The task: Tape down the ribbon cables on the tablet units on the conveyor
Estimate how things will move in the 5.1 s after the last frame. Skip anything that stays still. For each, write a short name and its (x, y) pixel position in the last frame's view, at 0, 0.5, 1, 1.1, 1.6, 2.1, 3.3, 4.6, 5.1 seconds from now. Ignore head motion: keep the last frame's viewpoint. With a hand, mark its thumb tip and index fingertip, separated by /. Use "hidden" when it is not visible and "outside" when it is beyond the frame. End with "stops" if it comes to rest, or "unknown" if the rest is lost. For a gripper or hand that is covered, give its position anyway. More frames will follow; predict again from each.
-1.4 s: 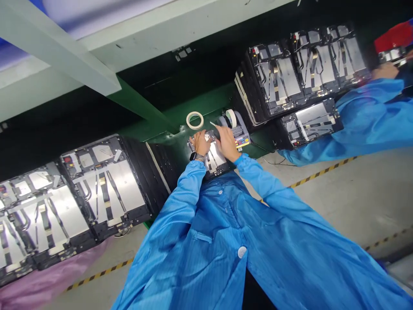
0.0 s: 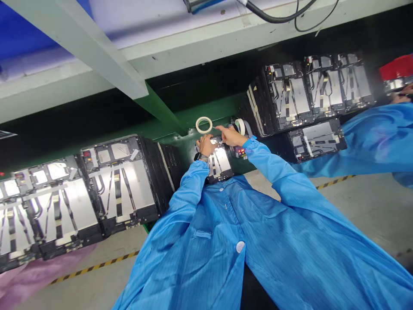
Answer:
short strip of white tape: (214, 127) hidden hidden hidden (213, 114) (214, 116) hidden hidden hidden
right hand: (224, 140)/(215, 127) (222, 143)/(212, 133) (218, 144)/(212, 131) (217, 144)/(212, 132) (220, 134)/(217, 115) (219, 137)/(217, 117) (209, 153)/(204, 142) (204, 148)/(194, 143) (207, 149)/(198, 142)

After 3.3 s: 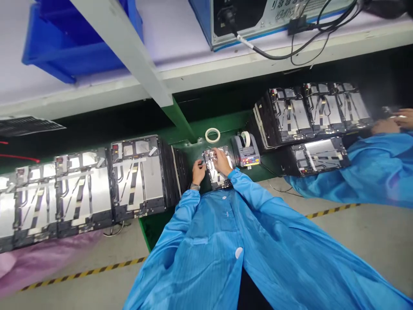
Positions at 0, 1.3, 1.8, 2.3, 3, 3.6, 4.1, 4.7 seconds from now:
right hand: (216, 160)/(212, 150) (211, 155)/(203, 150) (213, 157)/(206, 150) (212, 162)/(210, 158) (212, 160)/(211, 158) (214, 160)/(212, 159) (215, 166)/(208, 161) (230, 171)/(232, 162)

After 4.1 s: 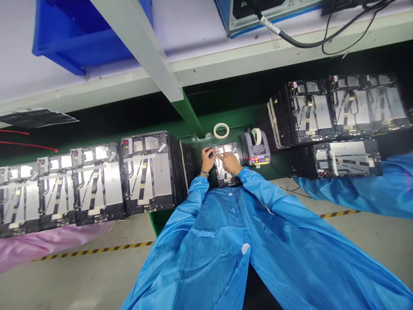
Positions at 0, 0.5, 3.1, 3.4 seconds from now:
open tablet unit with silver battery: (226, 165) (228, 164) (10, 207) (30, 198)
left hand: (216, 154)/(216, 152) (215, 154)/(210, 149) outside outside/(3, 206)
right hand: (222, 162)/(216, 157) (237, 169)/(241, 159) (146, 205)/(130, 179) (193, 169)/(188, 152)

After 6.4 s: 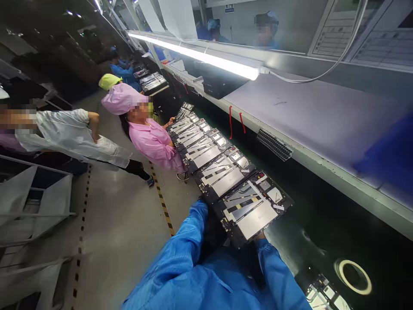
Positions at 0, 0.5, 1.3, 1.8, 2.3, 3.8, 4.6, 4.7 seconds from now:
open tablet unit with silver battery: (325, 294) (325, 294) (317, 297) (312, 298) (310, 295) (314, 307) (310, 302) (311, 304)

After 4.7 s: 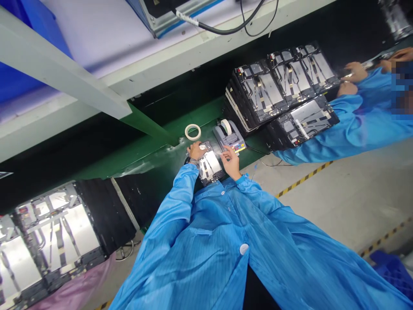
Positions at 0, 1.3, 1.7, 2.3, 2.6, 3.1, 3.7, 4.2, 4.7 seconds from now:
short strip of white tape: (220, 154) (202, 145) (201, 148) (203, 153) (203, 153) (203, 153) (203, 152) (203, 151) hidden
left hand: (207, 149)/(202, 143) (201, 154)/(196, 149) (198, 152)/(193, 147) (202, 154)/(198, 149) (203, 154)/(198, 149) (202, 154)/(198, 149) (202, 154)/(198, 149) (204, 155)/(199, 151) (192, 151)/(189, 145)
right hand: (220, 156)/(223, 148) (203, 147)/(204, 134) (199, 152)/(198, 137) (202, 153)/(195, 140) (201, 153)/(191, 141) (200, 152)/(191, 139) (202, 155)/(193, 139) (203, 149)/(202, 136) (202, 153)/(205, 136)

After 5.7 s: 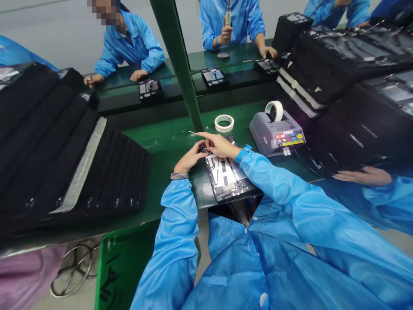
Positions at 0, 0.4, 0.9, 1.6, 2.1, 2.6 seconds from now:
short strip of white tape: (192, 133) (201, 128) (204, 134) (207, 143) (208, 147) hidden
right hand: (212, 148)/(196, 134) (212, 147)/(204, 132) (214, 149)/(204, 137) (213, 150)/(209, 145) (216, 153)/(211, 150) (217, 151)/(213, 150)

